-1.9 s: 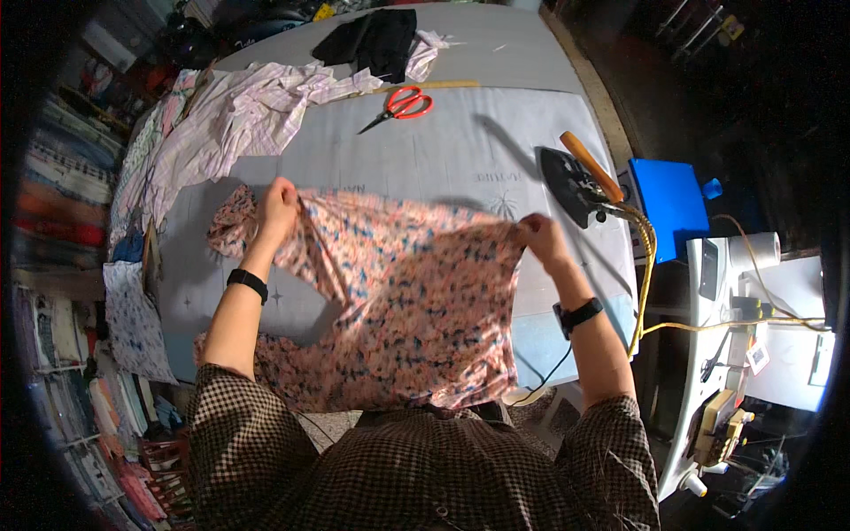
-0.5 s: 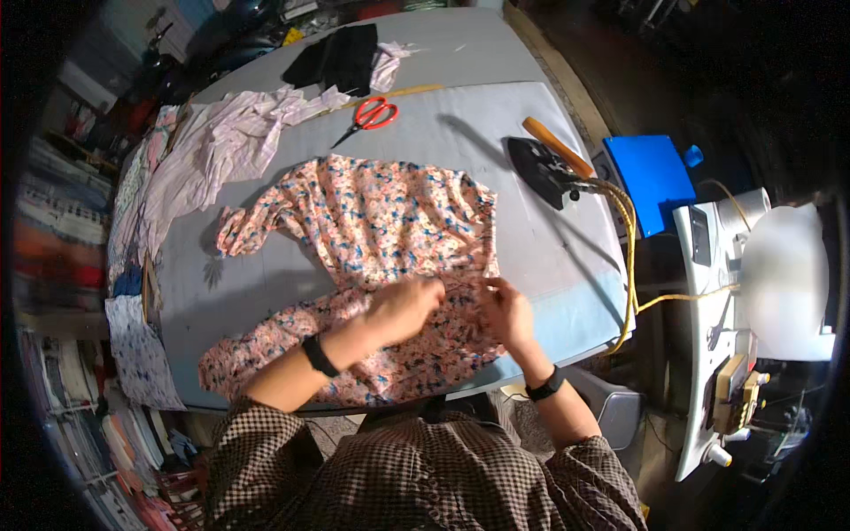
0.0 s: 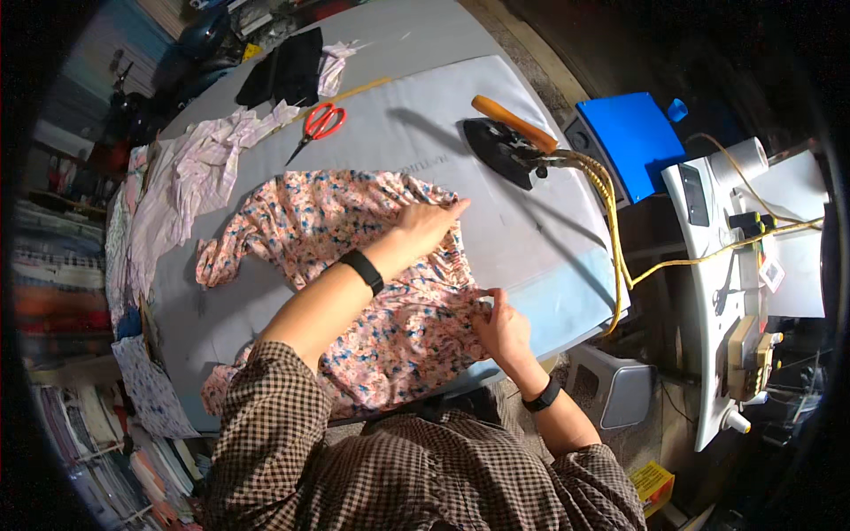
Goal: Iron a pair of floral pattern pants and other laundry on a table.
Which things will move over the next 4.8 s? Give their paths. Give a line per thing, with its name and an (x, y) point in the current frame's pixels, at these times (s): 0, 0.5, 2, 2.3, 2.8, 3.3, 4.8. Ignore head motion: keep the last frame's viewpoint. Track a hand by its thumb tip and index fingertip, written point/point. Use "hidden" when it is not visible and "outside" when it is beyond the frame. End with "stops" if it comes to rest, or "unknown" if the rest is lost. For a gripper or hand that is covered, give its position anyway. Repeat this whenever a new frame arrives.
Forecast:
pink floral pants: (379, 285) (393, 260) (393, 279) (397, 279) (392, 284) (389, 272) (404, 277)
left hand: (430, 224)/(463, 199) (449, 184)/(456, 161) (371, 275)/(373, 280) (372, 288)/(379, 298) (366, 300)/(363, 318) (450, 271)/(458, 258) (485, 278)/(487, 236)
right hand: (480, 315)/(489, 295) (504, 271)/(515, 267) (502, 235)/(513, 234) (496, 246)/(508, 237) (499, 240)/(509, 233) (515, 280)/(535, 253) (453, 372)/(449, 380)

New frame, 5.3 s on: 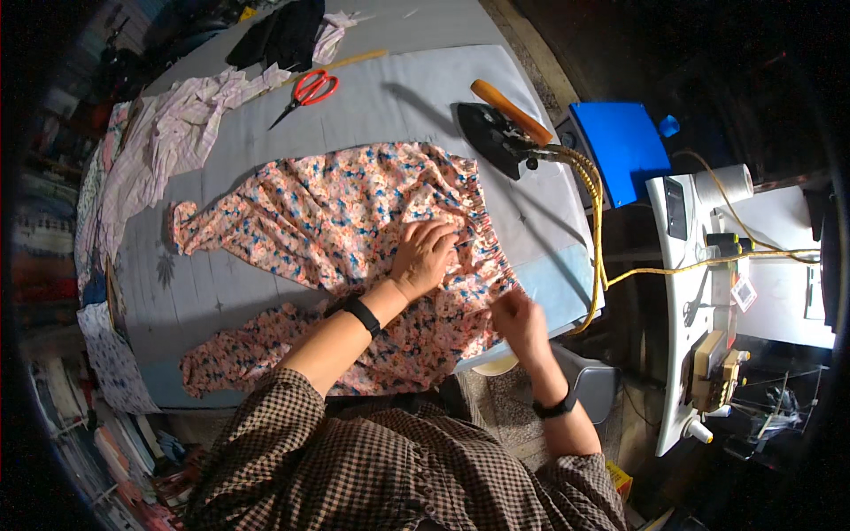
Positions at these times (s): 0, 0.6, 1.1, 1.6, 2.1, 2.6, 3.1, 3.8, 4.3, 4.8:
pink floral pants: (379, 259) (381, 257) (381, 255) (385, 253) (381, 262) (382, 257) (380, 258) (374, 268) (367, 264) (358, 264)
black steam iron with wooden handle: (499, 133) (499, 133) (499, 133) (499, 133) (499, 133) (501, 135) (506, 157) (417, 221) (436, 258) (433, 262)
left hand: (454, 254)/(456, 234) (462, 266)/(461, 219) (459, 257)/(470, 217) (471, 247)/(475, 216) (473, 253)/(481, 216) (500, 274)/(482, 215) (473, 367)/(475, 326) (497, 318)/(491, 276) (468, 345)/(468, 321) (357, 292)/(351, 301)
right hand: (493, 304)/(496, 311) (491, 250)/(505, 241) (501, 229)/(508, 215) (497, 287)/(487, 267) (511, 281)/(497, 260) (528, 134)/(527, 105) (536, 151)/(529, 133) (433, 204)/(428, 190) (452, 247)/(445, 228) (451, 249)/(440, 228)

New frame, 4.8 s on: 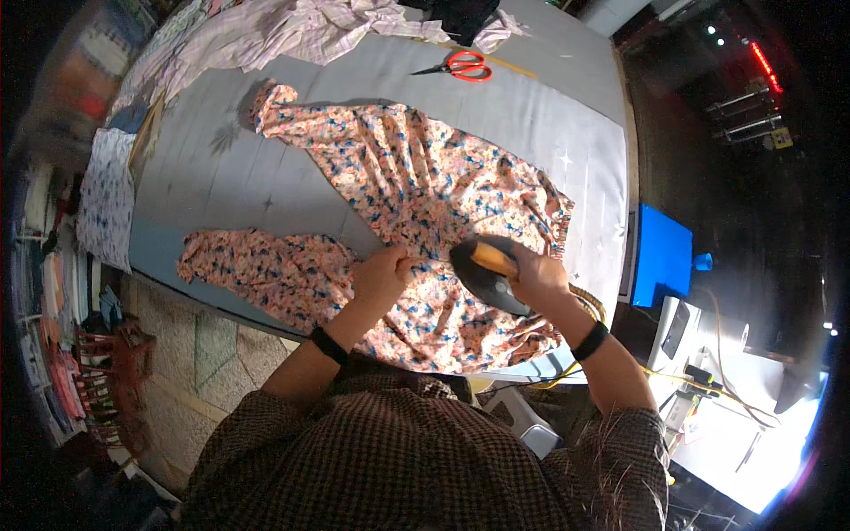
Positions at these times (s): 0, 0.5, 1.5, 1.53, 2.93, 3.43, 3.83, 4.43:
pink floral pants: (425, 239) (418, 238) (440, 235) (443, 236) (425, 246) (425, 246) (425, 246) (440, 244)
black steam iron with wooden handle: (491, 272) (486, 272) (450, 291) (462, 285) (482, 277) (472, 221) (468, 260) (608, 242)
left hand: (411, 264)/(399, 267) (430, 289)/(440, 259) (413, 232)/(429, 225) (417, 237)/(434, 228) (460, 362)/(476, 332) (395, 262)/(419, 221) (403, 284)/(415, 218) (363, 353)/(346, 355)
right hand: (513, 269)/(513, 247) (513, 271)/(511, 251) (471, 303)/(469, 285) (480, 299)/(479, 281) (500, 278)/(504, 260) (494, 215)/(503, 203) (489, 261)/(493, 243) (620, 248)/(626, 243)

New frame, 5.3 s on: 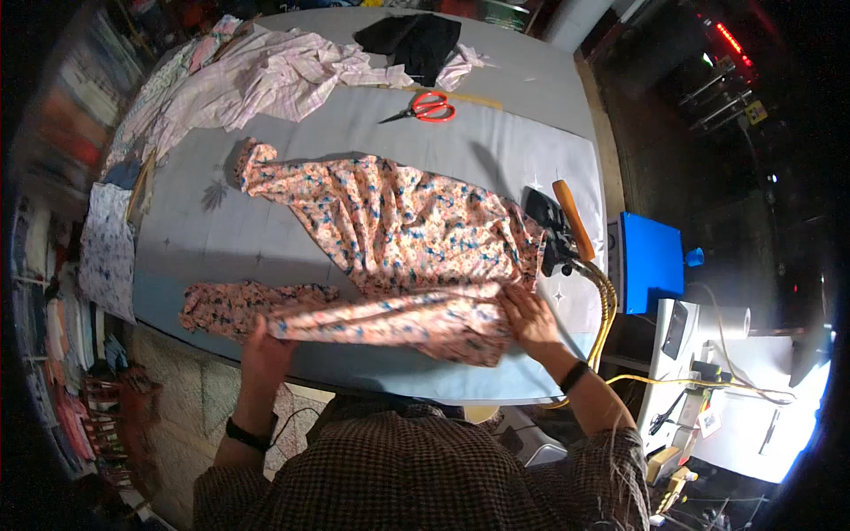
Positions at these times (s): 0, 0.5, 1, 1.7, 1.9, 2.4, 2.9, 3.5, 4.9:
pink floral pants: (412, 265) (293, 385) (375, 235) (392, 154) (382, 213) (383, 278) (408, 284) (414, 270) (399, 272)
left hand: (260, 315)/(284, 313) (82, 302)/(97, 301) (353, 255)/(351, 212) (248, 215)/(244, 204) (243, 251)/(253, 240) (326, 386)/(326, 378) (461, 220)/(465, 198) (472, 286)/(496, 279) (489, 313)/(495, 270)
right hand: (512, 318)/(504, 297) (458, 368)/(437, 358) (488, 270)/(482, 260) (525, 134)/(519, 119) (503, 225)/(501, 218) (486, 346)/(489, 340) (483, 348)/(490, 340) (517, 327)/(524, 336) (535, 278)/(545, 261)

